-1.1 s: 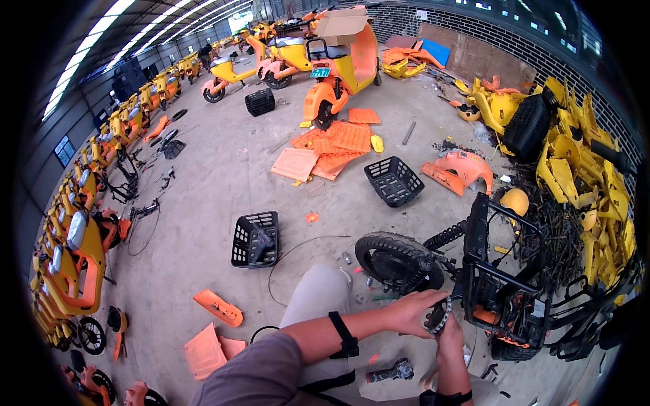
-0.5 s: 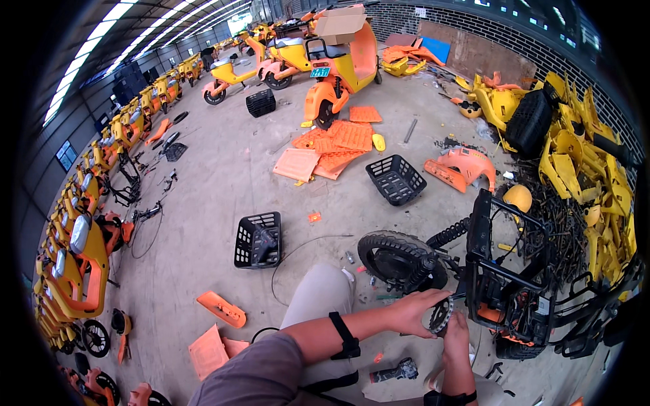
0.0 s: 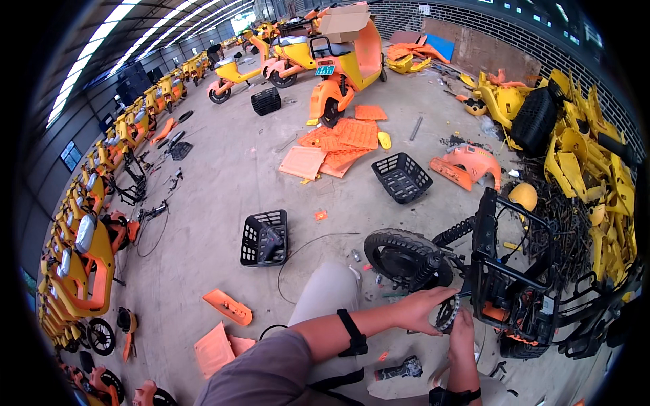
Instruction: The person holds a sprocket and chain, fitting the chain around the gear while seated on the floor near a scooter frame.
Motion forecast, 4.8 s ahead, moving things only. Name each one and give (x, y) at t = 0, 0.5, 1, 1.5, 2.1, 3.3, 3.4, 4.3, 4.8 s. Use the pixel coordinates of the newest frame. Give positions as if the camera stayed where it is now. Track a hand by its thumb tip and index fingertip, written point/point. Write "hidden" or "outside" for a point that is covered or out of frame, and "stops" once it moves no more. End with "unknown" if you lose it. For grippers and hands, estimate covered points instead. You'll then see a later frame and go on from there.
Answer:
left hand: (436, 333)/(456, 289) (432, 332)/(454, 289) (433, 332)/(454, 289) (432, 329)/(452, 288) (431, 330)/(452, 288) (434, 329)/(453, 286) (432, 330)/(450, 285) (434, 339)/(455, 285) (430, 329)/(444, 276)
right hand: (459, 310)/(450, 307) (456, 311)/(448, 309) (458, 309)/(449, 307) (454, 307)/(446, 305) (451, 308)/(444, 306) (455, 306)/(445, 305) (453, 304)/(443, 305) (461, 304)/(451, 311) (460, 292)/(448, 300)

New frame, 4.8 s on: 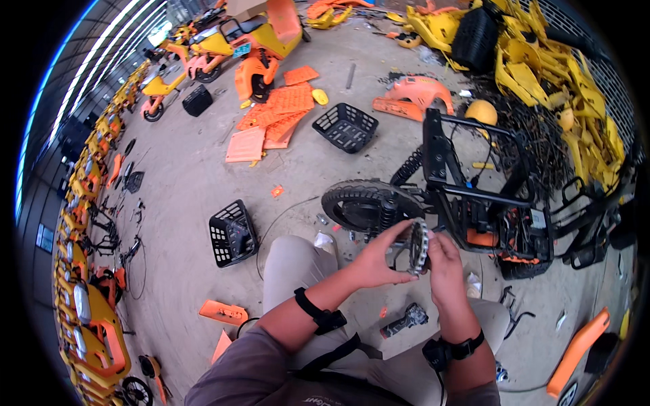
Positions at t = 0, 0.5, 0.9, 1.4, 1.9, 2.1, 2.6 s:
metal sprocket with chain: (417, 247) (412, 245) (414, 247) (403, 249) (400, 248) (395, 249) (389, 258)
left hand: (412, 280)/(409, 218) (410, 281)/(405, 217) (409, 289)/(405, 214) (402, 286)/(406, 215) (400, 282)/(408, 219) (396, 284)/(404, 219) (393, 314)/(380, 196)
right hand: (432, 232)/(421, 244) (428, 229)/(417, 245) (427, 232)/(419, 248) (415, 236)/(408, 250) (415, 238)/(406, 249) (446, 226)/(435, 240) (431, 242)/(432, 250)

